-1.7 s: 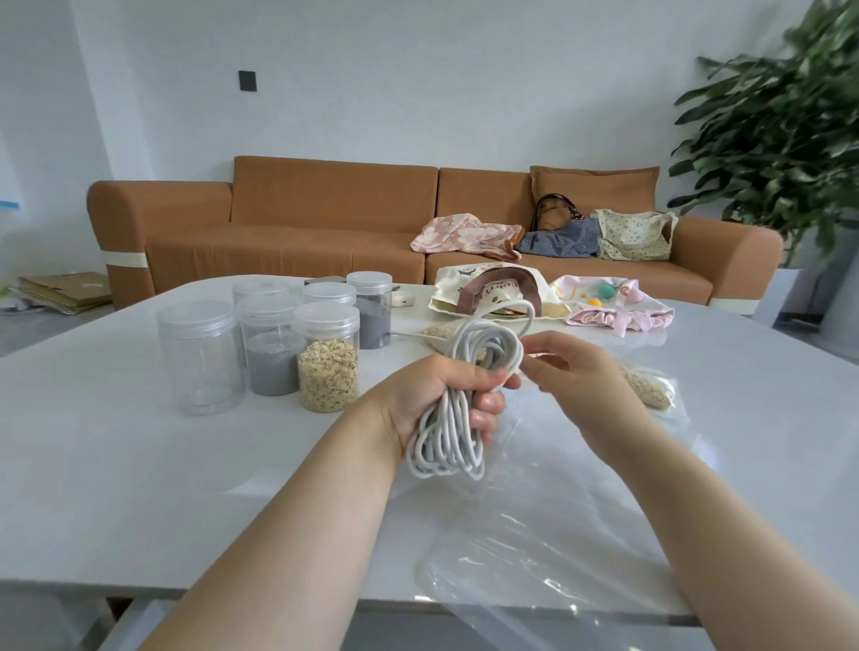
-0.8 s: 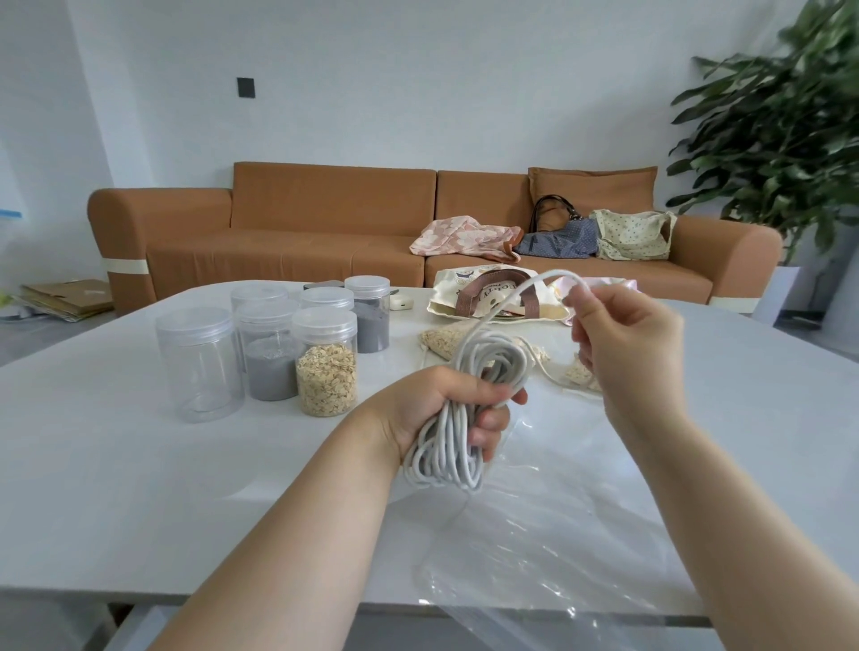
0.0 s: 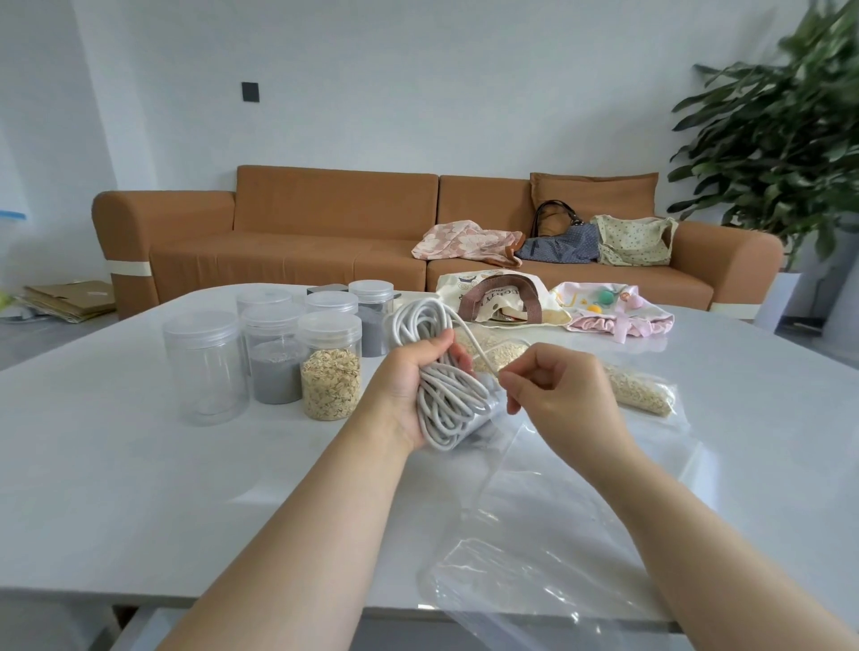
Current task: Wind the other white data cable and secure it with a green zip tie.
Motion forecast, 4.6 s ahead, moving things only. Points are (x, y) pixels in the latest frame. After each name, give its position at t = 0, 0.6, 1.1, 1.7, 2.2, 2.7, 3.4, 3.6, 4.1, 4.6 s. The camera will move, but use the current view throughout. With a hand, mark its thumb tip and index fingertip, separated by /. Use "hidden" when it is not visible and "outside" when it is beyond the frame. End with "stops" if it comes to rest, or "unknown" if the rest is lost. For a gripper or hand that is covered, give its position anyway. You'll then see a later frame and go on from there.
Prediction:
coiled white data cable: (440, 377) (439, 372) (442, 372) (429, 370) (417, 367) (415, 368) (479, 420) (485, 433) (492, 445) (490, 429)
left hand: (460, 334)/(462, 346) (461, 330)/(468, 343) (468, 333)/(468, 348) (451, 321)/(443, 340) (430, 323)/(422, 337) (428, 328)/(422, 346) (501, 346)/(534, 413) (533, 378)/(547, 433) (510, 450)/(546, 446) (536, 424)/(547, 420)
right hand: (504, 378)/(506, 391) (479, 381)/(492, 413) (475, 406)/(490, 411) (462, 394)/(513, 433) (528, 354)/(532, 367) (559, 319)/(568, 352) (524, 342)/(532, 346) (514, 354)/(524, 355) (501, 362)/(523, 366) (511, 336)/(568, 359)

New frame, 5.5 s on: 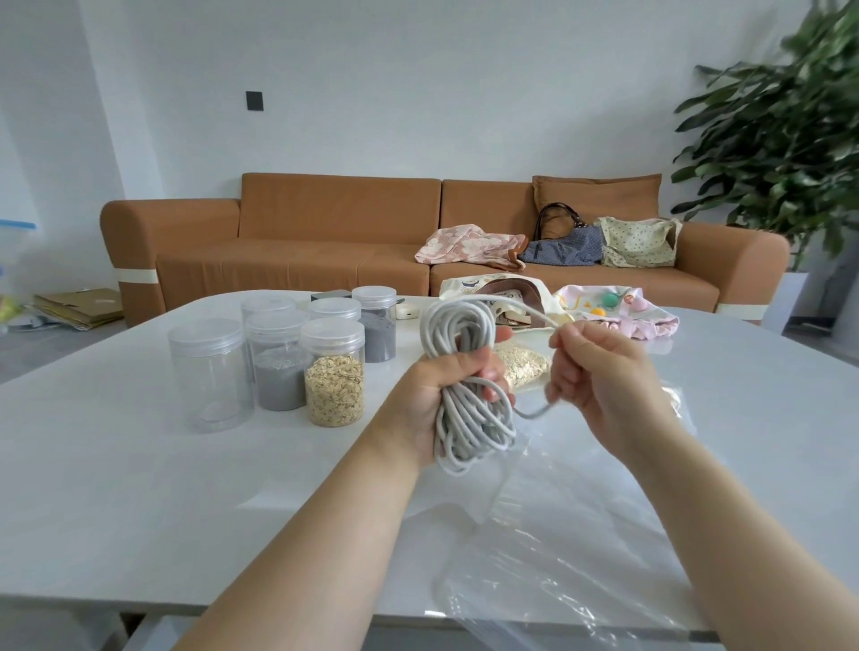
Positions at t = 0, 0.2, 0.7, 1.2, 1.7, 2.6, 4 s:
coiled white data cable: (464, 387) (456, 379) (446, 380) (444, 386) (436, 378) (457, 400) (491, 439)
left hand: (505, 361)/(519, 344) (478, 343)/(491, 327) (472, 347)/(476, 351) (466, 349)/(471, 365) (453, 327)/(452, 342) (495, 353)/(482, 383) (533, 448)/(534, 435)
right hand: (558, 330)/(554, 351) (531, 345)/(545, 363) (499, 391)/(498, 403) (477, 394)/(516, 409) (497, 387)/(512, 423) (519, 375)/(508, 383) (509, 369)/(550, 371)

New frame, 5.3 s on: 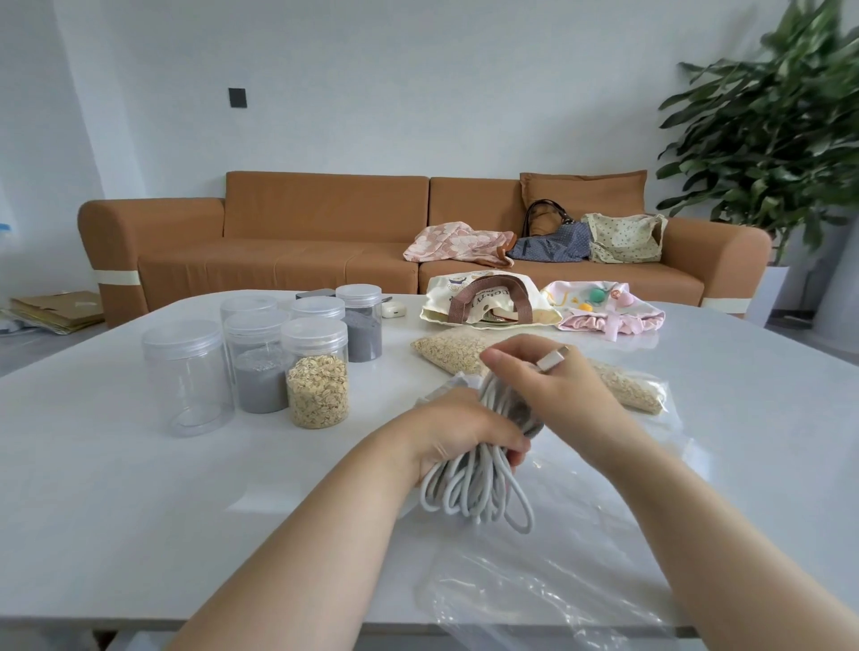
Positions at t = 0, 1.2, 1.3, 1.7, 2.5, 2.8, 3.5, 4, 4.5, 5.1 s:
coiled white data cable: (489, 452) (532, 438) (532, 437) (537, 437) (541, 433) (540, 432) (530, 412) (540, 429) (552, 431) (584, 410)
left hand: (525, 453)/(520, 457) (568, 474)/(569, 466) (555, 467)/(570, 468) (572, 462)/(568, 471) (568, 492)/(591, 475) (559, 483)/(558, 468) (546, 466)/(546, 454) (561, 485)/(548, 465) (545, 476)/(534, 458) (579, 459)/(576, 443)
right hand: (478, 352)/(479, 362) (549, 328)/(577, 368) (547, 331)/(575, 369) (556, 326)/(586, 367) (567, 321)/(598, 370) (567, 318)/(598, 367) (535, 320)/(541, 355) (537, 364)/(566, 364) (554, 378)/(575, 373) (614, 332)/(606, 361)

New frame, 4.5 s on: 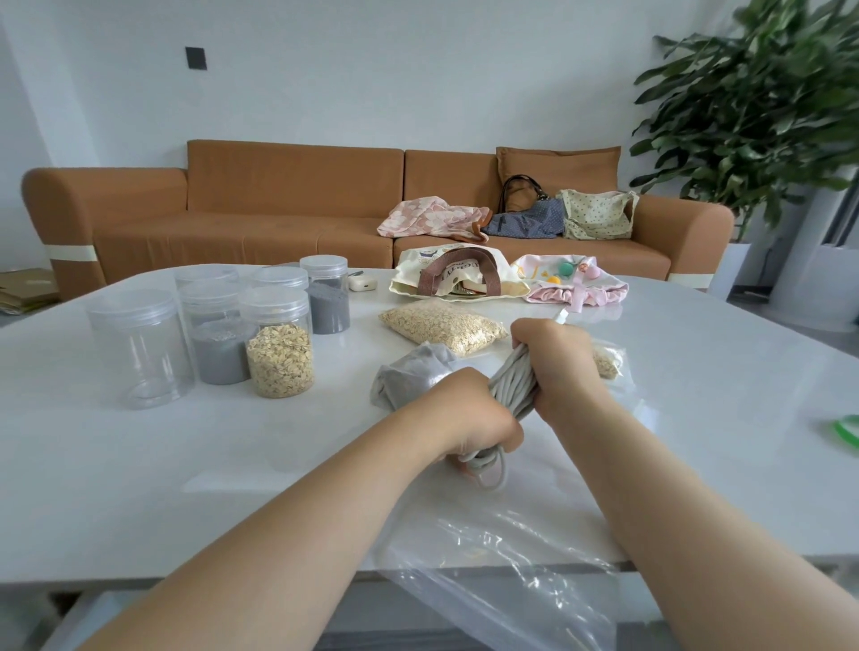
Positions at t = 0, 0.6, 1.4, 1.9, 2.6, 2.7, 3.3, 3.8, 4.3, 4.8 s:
coiled white data cable: (509, 396) (540, 375) (705, 416) (656, 381) (465, 338) (463, 329) (501, 373) (503, 386) (485, 374) (462, 357)
green cable tie: (848, 431) (848, 431) outside (701, 400) (555, 310) (564, 292) (515, 267) (497, 310) (494, 310) (493, 340)
left hand: (501, 439)/(491, 422) (533, 422)/(530, 406) (685, 451)/(683, 444) (631, 414)/(636, 406) (464, 378)/(454, 364) (452, 362)/(453, 351) (426, 413)/(453, 382) (427, 417)/(455, 394) (431, 404)/(455, 339) (426, 359)/(433, 331)
right hand: (513, 345)/(532, 340) (570, 300)/(564, 328) (827, 426)/(848, 407) (793, 425)/(757, 396) (588, 334)/(579, 292) (584, 310)/(575, 278) (533, 254)/(516, 275) (512, 317)/(506, 323) (508, 321)/(521, 330) (505, 348)/(510, 357)

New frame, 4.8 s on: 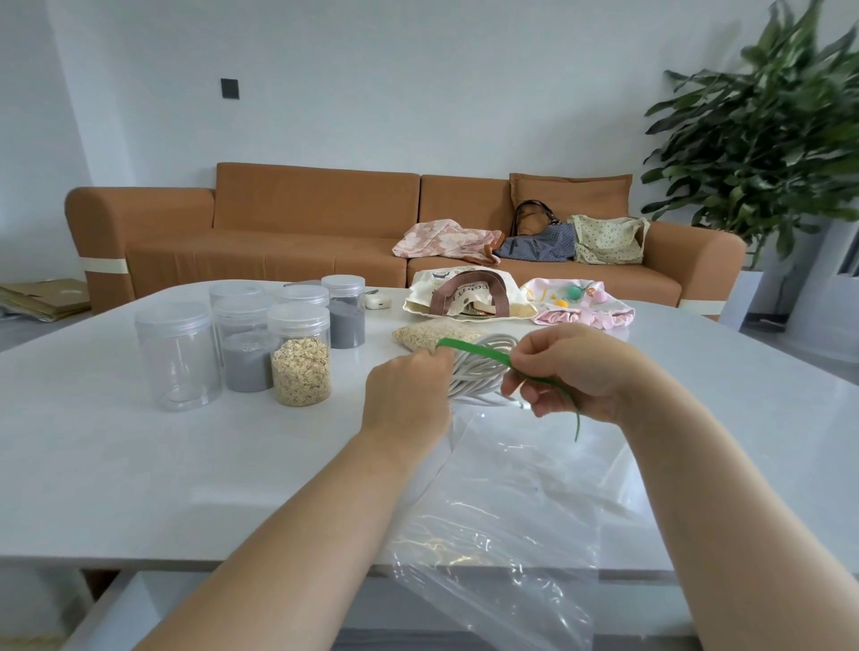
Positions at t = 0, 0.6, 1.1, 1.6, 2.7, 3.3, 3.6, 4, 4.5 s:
coiled white data cable: (470, 372) (483, 403) (482, 400) (472, 372) (453, 352) (467, 366) stops
green cable tie: (499, 357) (485, 347) (502, 354) (503, 385) (469, 354) (481, 358) stops
left hand: (436, 372)/(443, 346) (447, 382)/(467, 364) (449, 388)/(470, 311) (441, 376)/(449, 348) (471, 388)/(463, 379) (479, 402)/(481, 396) (478, 407)/(481, 401) (480, 412)/(482, 408) (477, 409)/(477, 407)
right hand: (508, 363)/(513, 372) (484, 337)/(490, 376) (504, 364)/(497, 379) (492, 382)/(485, 409) (500, 365)/(496, 395) (498, 374)/(508, 378) (498, 370)/(521, 389) (494, 380)/(519, 392) (504, 392)/(506, 396)

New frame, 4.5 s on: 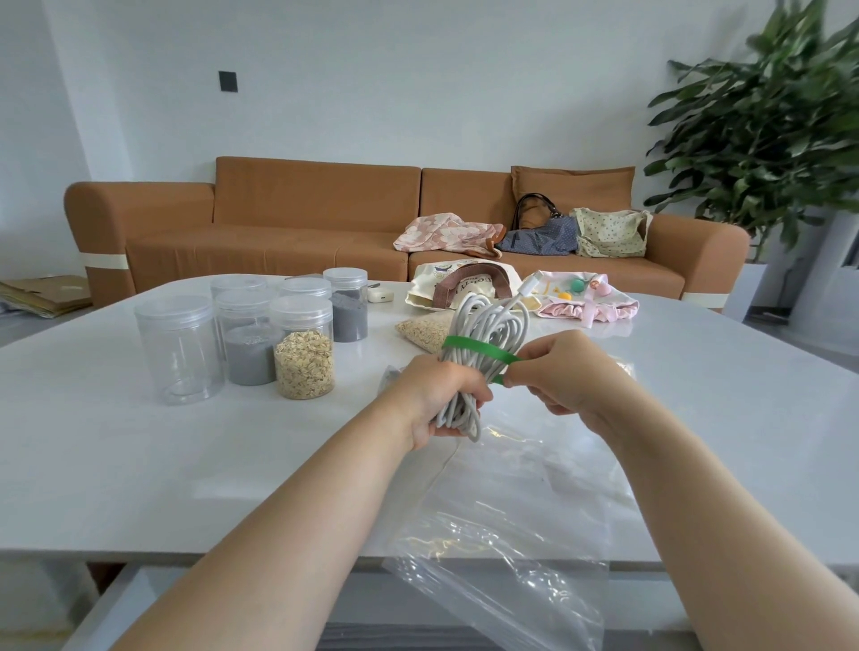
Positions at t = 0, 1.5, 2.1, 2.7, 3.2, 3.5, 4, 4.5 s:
coiled white data cable: (475, 362) (455, 337) (461, 334) (462, 334) (468, 337) stops
green cable tie: (481, 349) (467, 337) (467, 335) (466, 337) (471, 341) stops
left hand: (482, 401)/(482, 398) (473, 368)/(464, 363) (480, 372)/(478, 363) (484, 373)/(483, 360) (486, 380)/(489, 364) (485, 385)/(489, 372) (493, 386)/(490, 371) (492, 384)/(494, 370)
right hand: (510, 383)/(512, 388) (514, 349)/(513, 363) (509, 351)/(504, 355) (506, 350)/(508, 359) (510, 357)/(502, 358) (496, 352)/(500, 363) (496, 345)/(520, 361) (494, 345)/(532, 357)

